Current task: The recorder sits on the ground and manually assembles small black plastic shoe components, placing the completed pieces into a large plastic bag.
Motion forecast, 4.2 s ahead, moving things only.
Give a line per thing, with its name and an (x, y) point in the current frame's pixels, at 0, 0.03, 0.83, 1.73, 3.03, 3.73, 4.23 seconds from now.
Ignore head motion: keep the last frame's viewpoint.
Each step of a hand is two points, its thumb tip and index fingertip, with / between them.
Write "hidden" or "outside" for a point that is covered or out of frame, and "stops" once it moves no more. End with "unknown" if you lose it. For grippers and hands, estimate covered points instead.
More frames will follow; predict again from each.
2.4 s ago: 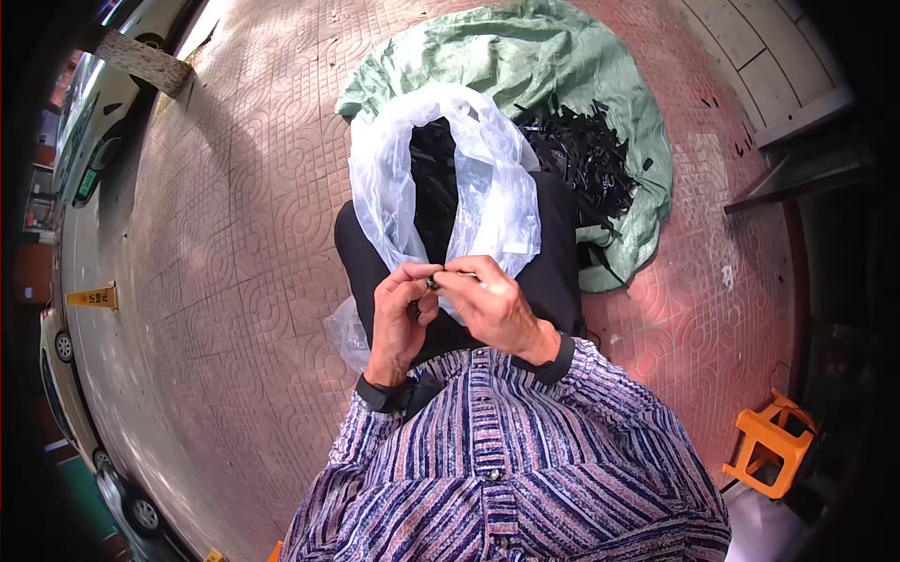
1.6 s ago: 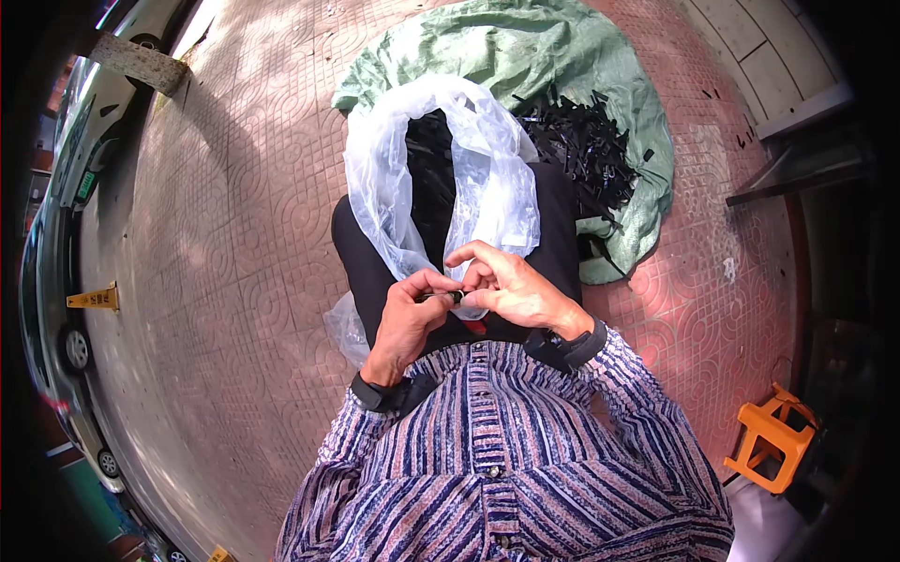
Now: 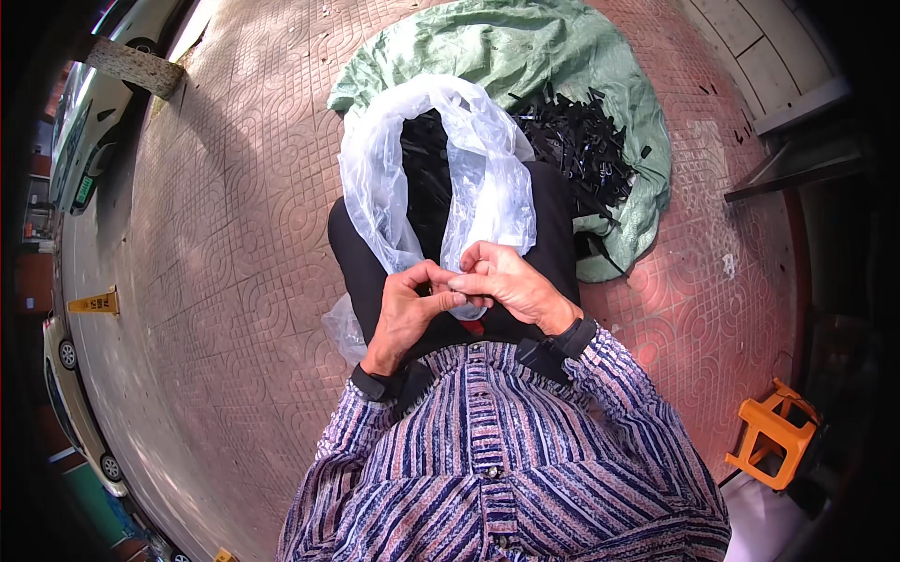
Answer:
black strap: (456, 289) (453, 289) (457, 269) hidden hidden hidden hidden
left hand: (461, 296)/(457, 283) (460, 297)/(457, 284) (449, 267)/(456, 269) (422, 315)/(437, 305) (424, 265)/(430, 247) (427, 268)/(434, 253) (427, 275)/(434, 260)
right hand: (458, 276)/(461, 271) (456, 276)/(459, 274) (464, 274)/(469, 282) (423, 237)/(422, 226) (488, 280)/(468, 258) (483, 278)/(465, 263) (480, 279)/(464, 271)

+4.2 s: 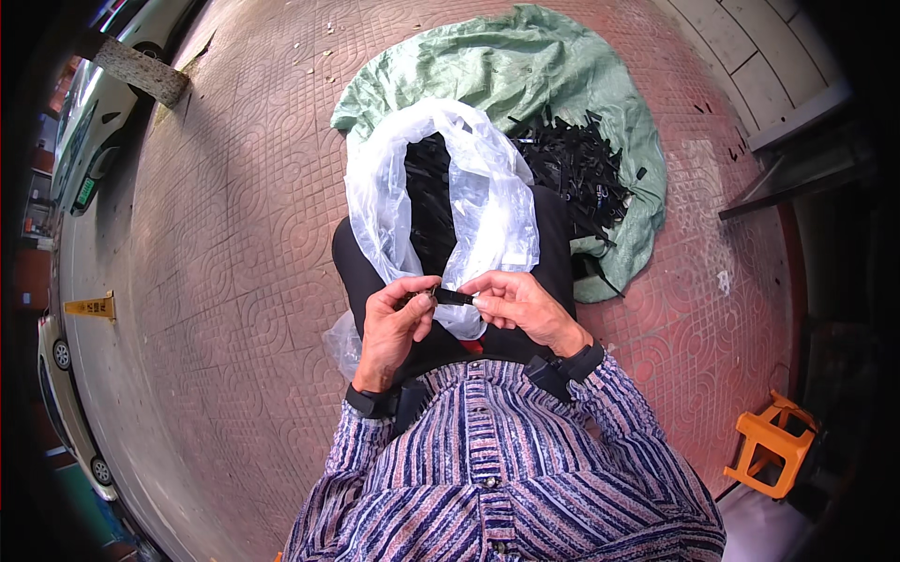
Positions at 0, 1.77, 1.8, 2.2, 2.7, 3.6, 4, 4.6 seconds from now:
black strap: (453, 296) (461, 279) (460, 280) (460, 286) (454, 285) (441, 284) (468, 292) (445, 286)
left hand: (429, 295)/(436, 281) (453, 288)/(451, 280) (450, 287)/(450, 280) (445, 286)/(449, 281) (447, 289)/(448, 282) (427, 283)/(436, 273) (438, 295)/(447, 286) (452, 296)/(450, 285)
right hand: (480, 299)/(465, 292) (460, 265)/(459, 286) (460, 264)/(459, 285) (458, 271)/(459, 287) (449, 289)/(457, 283) (455, 301)/(448, 277) (457, 300)/(461, 267) (456, 287)/(442, 279)

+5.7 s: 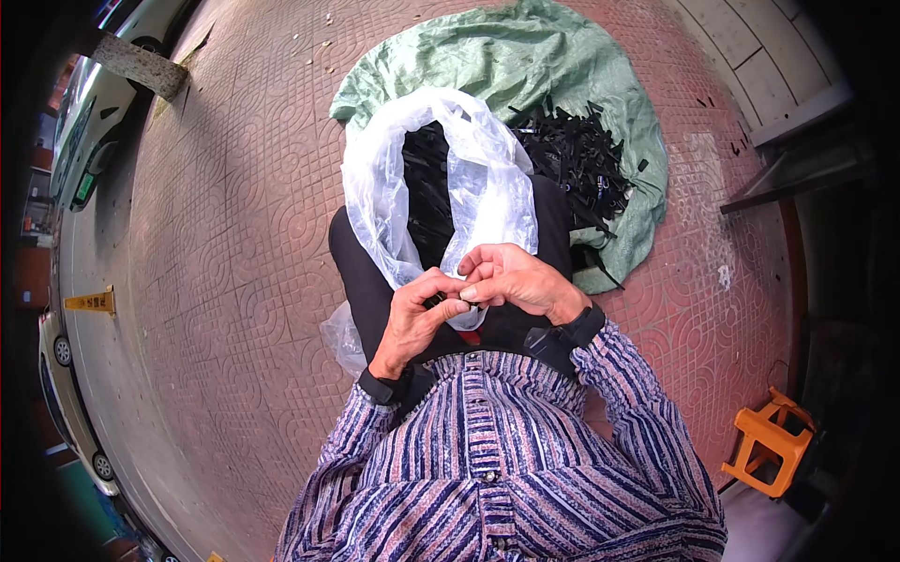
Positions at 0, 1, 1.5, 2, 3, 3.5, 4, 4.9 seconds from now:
black strap: hidden hidden hidden (426, 190) (455, 288) (454, 295) (434, 300) (428, 287)
small metal buckle: hidden hidden hidden hidden (437, 280) (436, 287) (447, 301) hidden
left hand: (466, 305)/(466, 289) (452, 283)/(457, 285) (429, 302)/(440, 292) (413, 306)/(425, 301) (431, 283)/(440, 267) (429, 288)/(440, 273) (440, 311)/(442, 290) (447, 286)/(442, 277)
right hand: (469, 290)/(464, 275) (470, 291)/(472, 292) (532, 188)/(534, 167) (427, 212)/(432, 194) (472, 308)/(456, 285) (471, 307)/(453, 293) (462, 302)/(460, 308) (434, 301)/(451, 284)

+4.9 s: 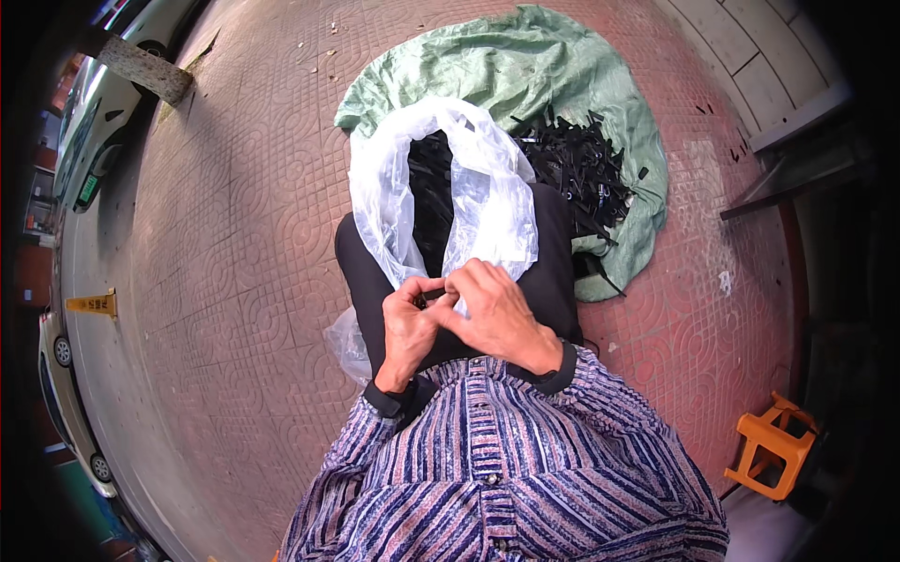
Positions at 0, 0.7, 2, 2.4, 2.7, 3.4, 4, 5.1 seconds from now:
black strap: (435, 294) (454, 281) (460, 284) (424, 274) (444, 280) (455, 291) (441, 291) (464, 317)
small metal buckle: hidden hidden hidden hidden (430, 286) (456, 290) hidden hidden
left hand: (453, 293)/(448, 285) (452, 285)/(451, 276) (448, 291)/(448, 288) (424, 277)/(435, 266) (413, 275)/(431, 274) (455, 294)/(455, 280) (449, 301)/(448, 295) (464, 321)/(464, 304)
right hand: (440, 308)/(457, 291) (452, 264)/(460, 278) (451, 274)/(459, 290) (445, 311)/(443, 289) (458, 298)/(455, 276) (453, 299)/(448, 274) (451, 299)/(432, 285) (459, 309)/(461, 323)

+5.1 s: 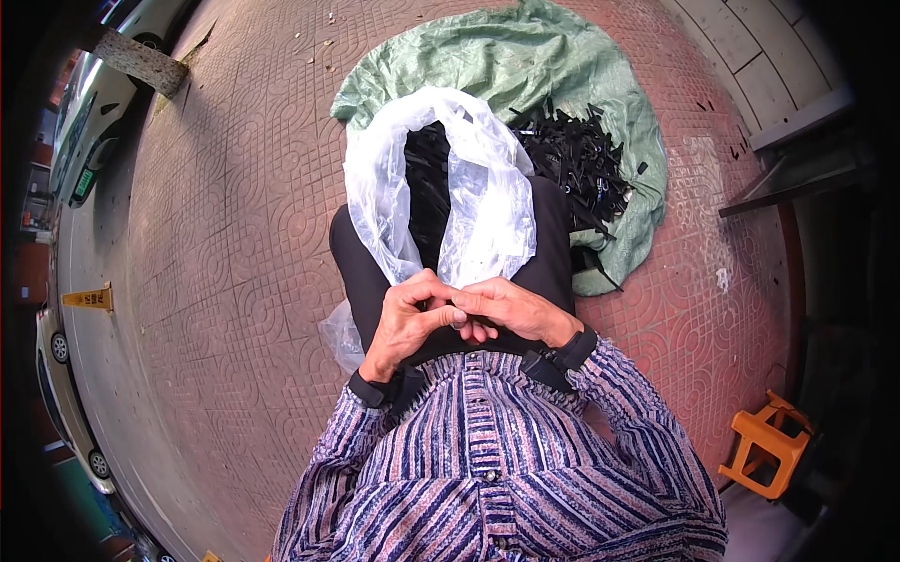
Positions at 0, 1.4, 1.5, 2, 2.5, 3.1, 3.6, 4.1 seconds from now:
black strap: hidden (431, 183) (445, 211) (474, 269) (466, 282) (460, 284) (454, 289) (437, 300)
small metal buckle: hidden hidden hidden (438, 272) (436, 277) (437, 281) (451, 293) (456, 300)
left hand: (461, 314)/(461, 297) (407, 298)/(421, 286) (412, 294)/(419, 278) (429, 271)/(437, 264) (430, 279)/(437, 262) (429, 276)/(441, 268) (443, 295)/(446, 274) (453, 310)/(450, 293)
right hand: (456, 302)/(458, 316) (437, 210)/(440, 201) (449, 224)/(448, 201) (495, 289)/(480, 264) (485, 295)/(473, 277) (481, 298)/(467, 281) (474, 301)/(459, 286) (464, 303)/(462, 308)

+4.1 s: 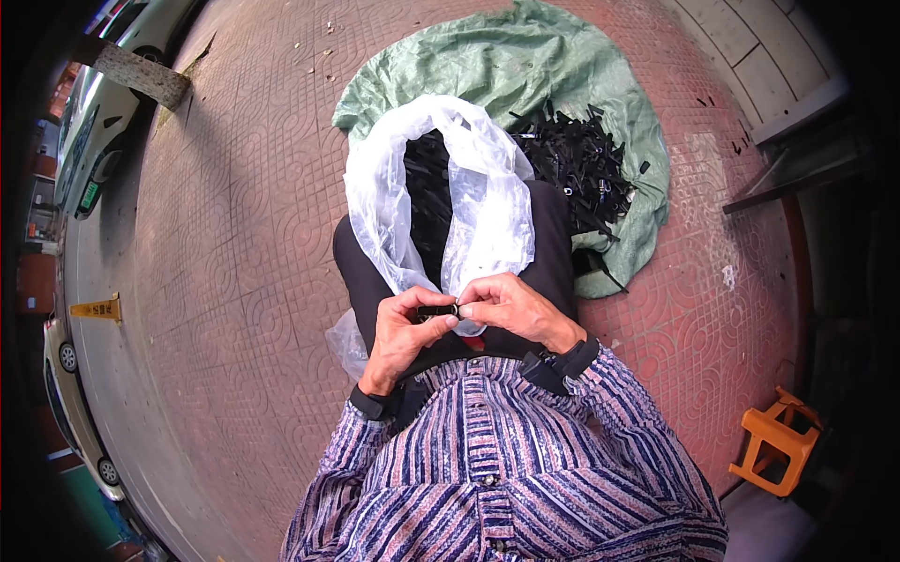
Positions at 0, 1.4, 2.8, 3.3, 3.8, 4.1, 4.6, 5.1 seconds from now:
black strap: (437, 309) (458, 280) (465, 285) (450, 279) (474, 296) (465, 296) (467, 301) (463, 305)
left hand: (453, 319)/(450, 302) (445, 283)/(448, 278) (456, 289)/(458, 287) (431, 280)/(446, 271) (441, 297)/(455, 289) (450, 298)/(455, 286) (457, 302)/(455, 293) (465, 307)/(463, 300)
right hand: (463, 312)/(461, 316) (457, 266)/(460, 282) (469, 270)/(467, 289) (460, 308)/(448, 282) (462, 302)/(461, 273) (465, 300)/(461, 270) (461, 279)/(451, 288) (464, 288)/(468, 285)

